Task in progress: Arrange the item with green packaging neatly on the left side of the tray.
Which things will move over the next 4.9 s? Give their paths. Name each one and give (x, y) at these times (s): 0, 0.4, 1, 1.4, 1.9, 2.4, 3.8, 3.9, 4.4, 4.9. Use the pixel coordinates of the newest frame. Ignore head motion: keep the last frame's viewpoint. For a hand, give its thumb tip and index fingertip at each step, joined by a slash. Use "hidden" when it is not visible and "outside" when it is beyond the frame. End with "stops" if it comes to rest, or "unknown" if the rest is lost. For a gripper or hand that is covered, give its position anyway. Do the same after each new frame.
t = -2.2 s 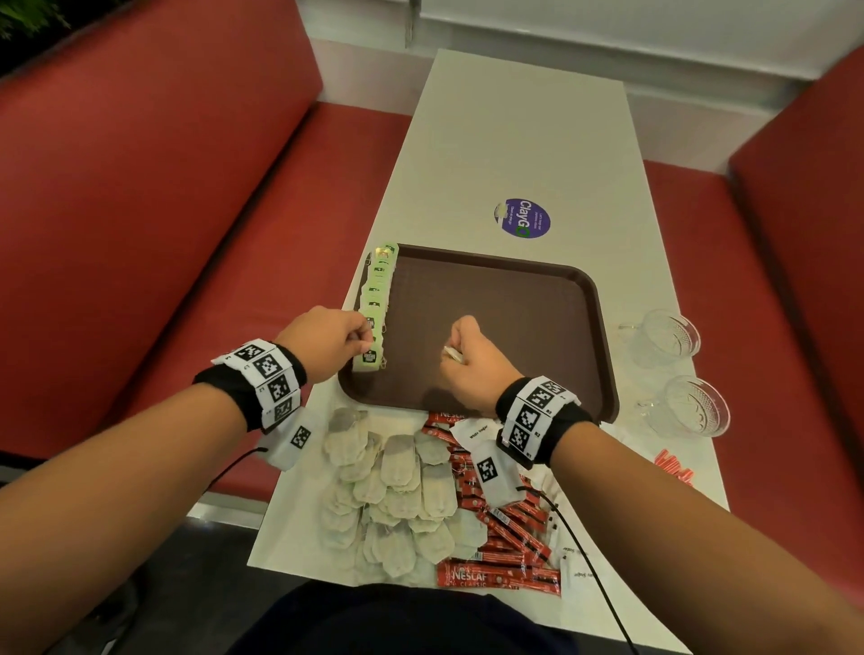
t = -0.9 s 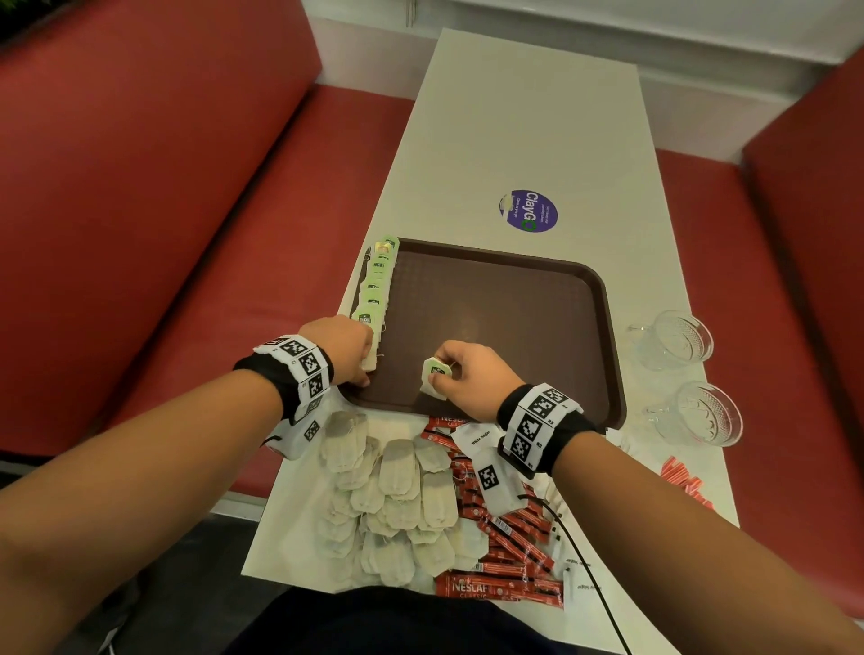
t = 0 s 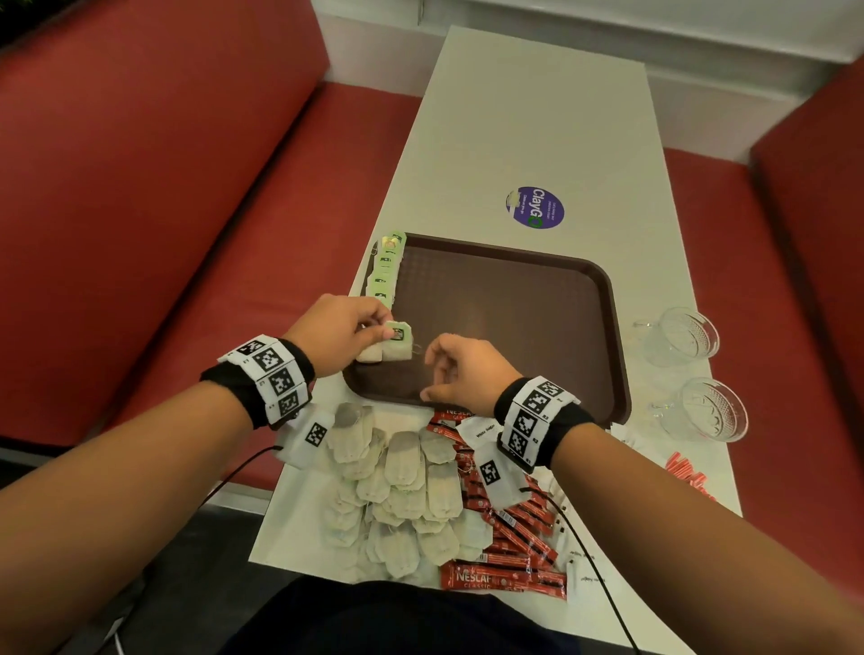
green-tagged tea bag: (397, 340) (368, 353) (370, 353) (365, 348) (365, 348) (365, 348) hidden hidden hidden hidden
green-tagged tea bag: (437, 447) (437, 447) (431, 441) (431, 398) (430, 399) (411, 398) (428, 362) (426, 361) (399, 352) (370, 363)
green-tagged tea bag: (351, 432) (351, 432) (351, 432) (351, 432) (356, 435) (372, 407) (372, 363) (369, 359) hidden hidden
left hand: (392, 331)/(386, 332) (363, 342)/(358, 340) (375, 364)/(371, 344) (349, 437)/(352, 406) (363, 427)/(363, 416) (375, 393)/(375, 391) (380, 378)/(376, 352) (375, 376)/(375, 352) (391, 355)/(386, 350) (366, 355)/(357, 342)
right hand: (422, 395)/(426, 368) (452, 467)/(437, 438) (440, 434)/(444, 434) (430, 403)/(446, 408) (423, 407)/(426, 398) (396, 421)/(379, 395) (421, 369)/(423, 366) (418, 367)/(421, 366) (388, 357)/(395, 354) (428, 406)/(430, 398)

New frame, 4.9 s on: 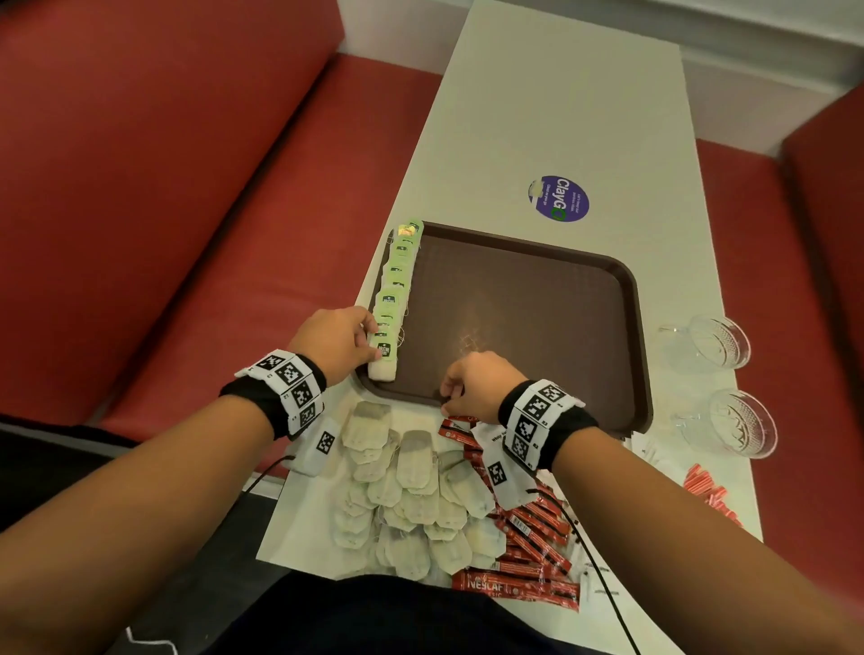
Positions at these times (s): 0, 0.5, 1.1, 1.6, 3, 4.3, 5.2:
green-tagged tea bag: (366, 425) (366, 425) (369, 424) (376, 420) (430, 239) hidden hidden
green-tagged tea bag: (414, 458) (414, 458) (414, 463) (417, 449) (487, 317) (479, 285) (430, 248)
left hand: (379, 351)/(371, 336) (399, 359)/(379, 336) (360, 462)/(372, 423) (376, 412)/(377, 413) (431, 239)/(425, 230) (476, 274)/(472, 273) (440, 232)/(419, 228)
right hand: (443, 407)/(445, 398) (445, 409)/(446, 403) (416, 491)/(414, 454) (420, 447)/(429, 443) (480, 317)/(487, 324) (474, 301)/(480, 303) (482, 410)/(466, 406)

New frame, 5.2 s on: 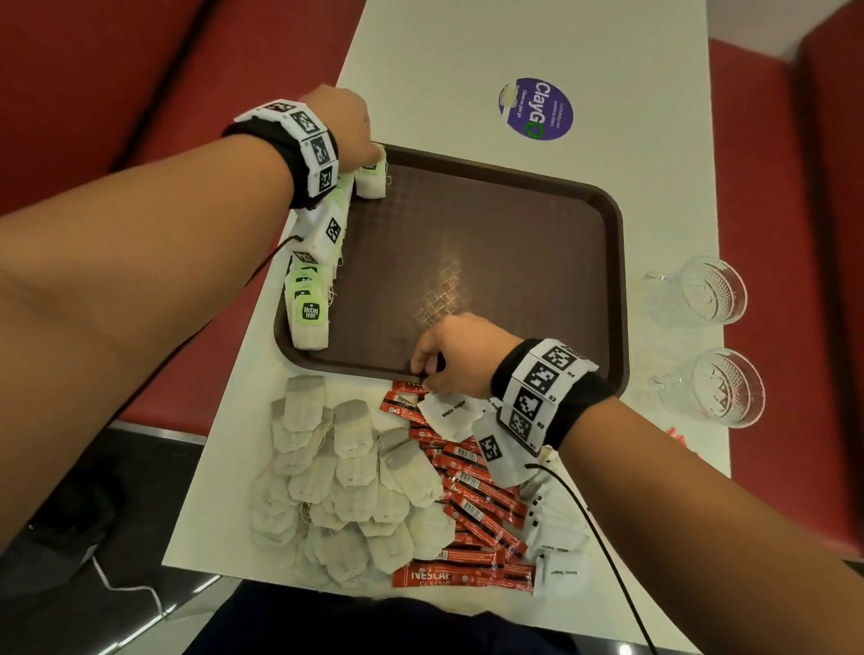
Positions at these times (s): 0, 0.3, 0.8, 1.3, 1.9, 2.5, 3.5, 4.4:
green-tagged tea bag: (304, 402) (304, 402) (304, 402) (304, 413) (324, 367) (359, 244) (377, 192) hidden
green-tagged tea bag: (352, 428) (352, 428) (352, 428) (347, 424) (371, 350) (409, 281) (426, 269) (380, 201)
left hand: (381, 154)/(355, 149) (392, 181)/(356, 173) (337, 346)/(337, 339) (305, 443)/(310, 414) (325, 352)/(332, 357) (353, 248)/(338, 258) (390, 179)/(370, 176) (374, 187)/(373, 183)
right hand: (431, 379)/(413, 375) (430, 378)/(414, 376) (362, 431)/(357, 407) (358, 441)/(348, 427) (344, 353)/(358, 342) (386, 288)/(390, 266) (413, 274)/(417, 277) (405, 292)/(411, 271)

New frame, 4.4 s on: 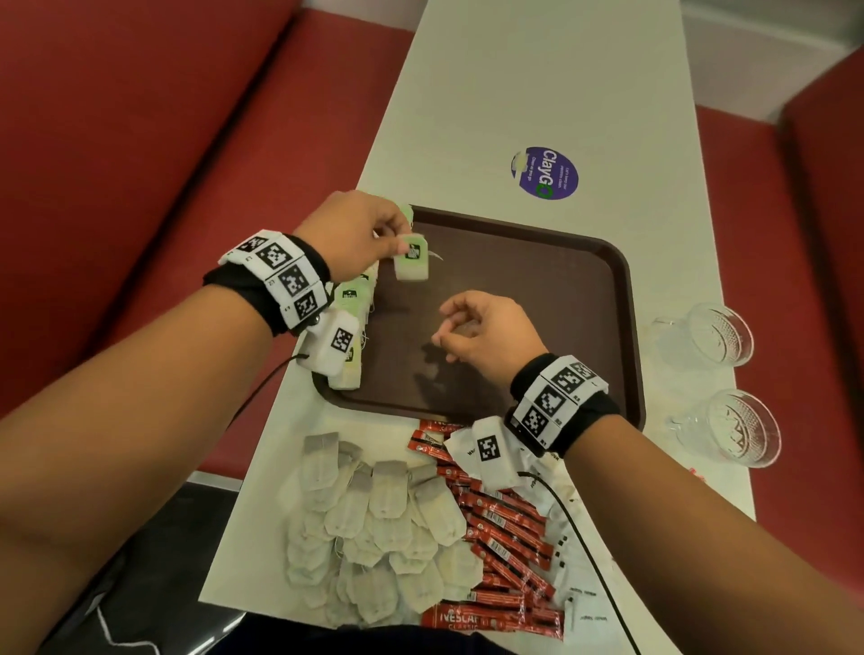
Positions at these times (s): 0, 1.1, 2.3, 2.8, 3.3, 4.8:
green-tagged tea bag: (412, 257) (395, 257) (388, 258) (388, 258) (388, 258) hidden
green-tagged tea bag: (320, 461) (320, 461) (320, 468) (303, 440) (347, 372) (401, 264)
green-tagged tea bag: hidden hidden hidden (335, 453) (380, 369) (446, 316)
left hand: (407, 244)/(407, 241) (419, 243)/(392, 239) (307, 482)/(308, 470) (299, 452)/(289, 450) (341, 369)/(336, 370) (412, 269)/(402, 260)
right hand: (434, 337)/(440, 318) (447, 415)/(439, 417) (324, 515)/(334, 469) (326, 470)/(331, 465) (380, 376)/(376, 368) (447, 312)/(446, 311)

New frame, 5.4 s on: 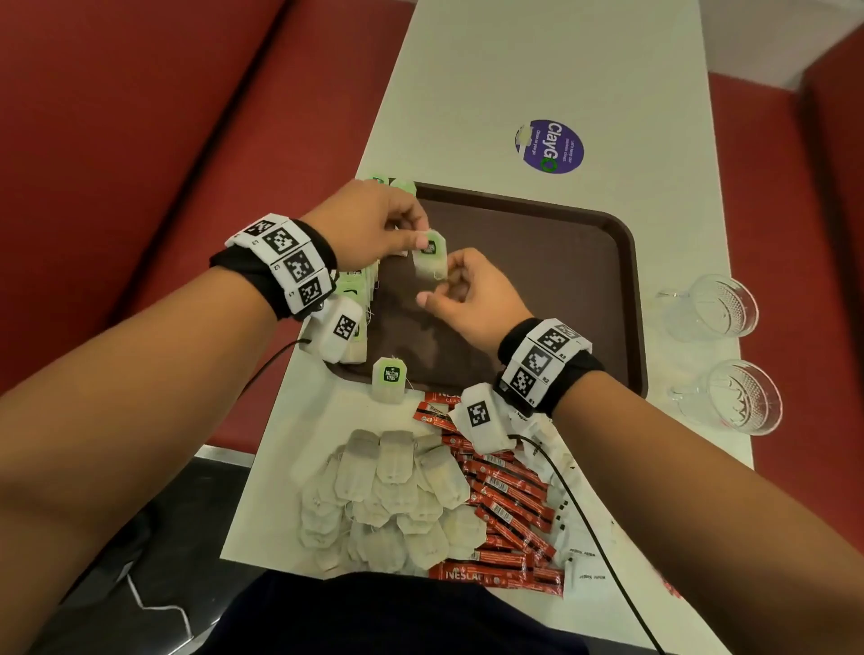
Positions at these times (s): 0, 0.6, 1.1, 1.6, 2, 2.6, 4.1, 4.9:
green-tagged tea bag: (431, 254) (396, 239) (399, 249) (392, 240) hidden hidden hidden hidden
green-tagged tea bag: (389, 380) (402, 373) (422, 346) (424, 325) (391, 270) (397, 268) (389, 257) (389, 257)
green-tagged tea bag: (396, 456) (396, 456) (396, 456) (396, 456) (396, 456) (396, 456) (396, 418) (408, 307)
green-tagged tea bag: (444, 475) (444, 475) (444, 475) (444, 475) (444, 475) (443, 477) (447, 415) (446, 337)
left hand: (426, 242)/(421, 238) (394, 225)/(391, 217) (412, 247)/(390, 241) (429, 312)/(424, 309) (389, 257)/(384, 259) (419, 249)/(385, 249) (393, 413)/(391, 414) (397, 304)/(395, 311)
right hand: (417, 294)/(439, 274) (405, 365)/(411, 362) (426, 343)/(430, 339) (427, 317)/(430, 316) (442, 430)/(440, 404) (442, 486)/(431, 457) (453, 422)/(468, 428) (424, 340)/(429, 326)

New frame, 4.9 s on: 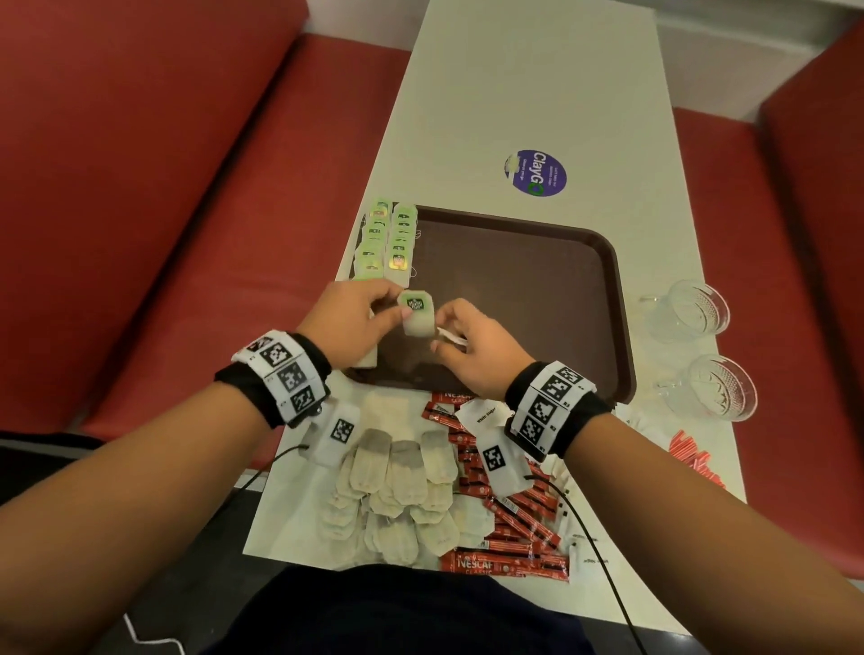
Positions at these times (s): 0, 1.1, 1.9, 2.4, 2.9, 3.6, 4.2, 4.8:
green-tagged tea bag: (417, 312) (401, 279) hidden hidden hidden hidden hidden hidden
green-tagged tea bag: (452, 338) (455, 334) (414, 290) (395, 281) (395, 291) (393, 289) (393, 289) hidden
green-tagged tea bag: (439, 455) (439, 455) (439, 455) (439, 457) (439, 451) (460, 422) (451, 387) (452, 334)
green-tagged tea bag: (406, 471) (406, 471) (406, 471) (406, 471) (406, 471) (414, 481) (422, 389) (395, 319)
left hand: (407, 310)/(406, 316) (412, 287)/(405, 272) (410, 273)/(410, 274) (391, 258)/(390, 255) (419, 277)/(392, 275) (410, 524)/(413, 483) (424, 380)/(428, 384) (393, 303)/(400, 304)
right hand: (432, 341)/(436, 329) (447, 326)/(450, 332) (435, 362)/(438, 341) (435, 473)/(426, 448) (451, 464)/(428, 448) (452, 432)/(463, 438) (426, 405)/(436, 396) (439, 341)/(444, 324)

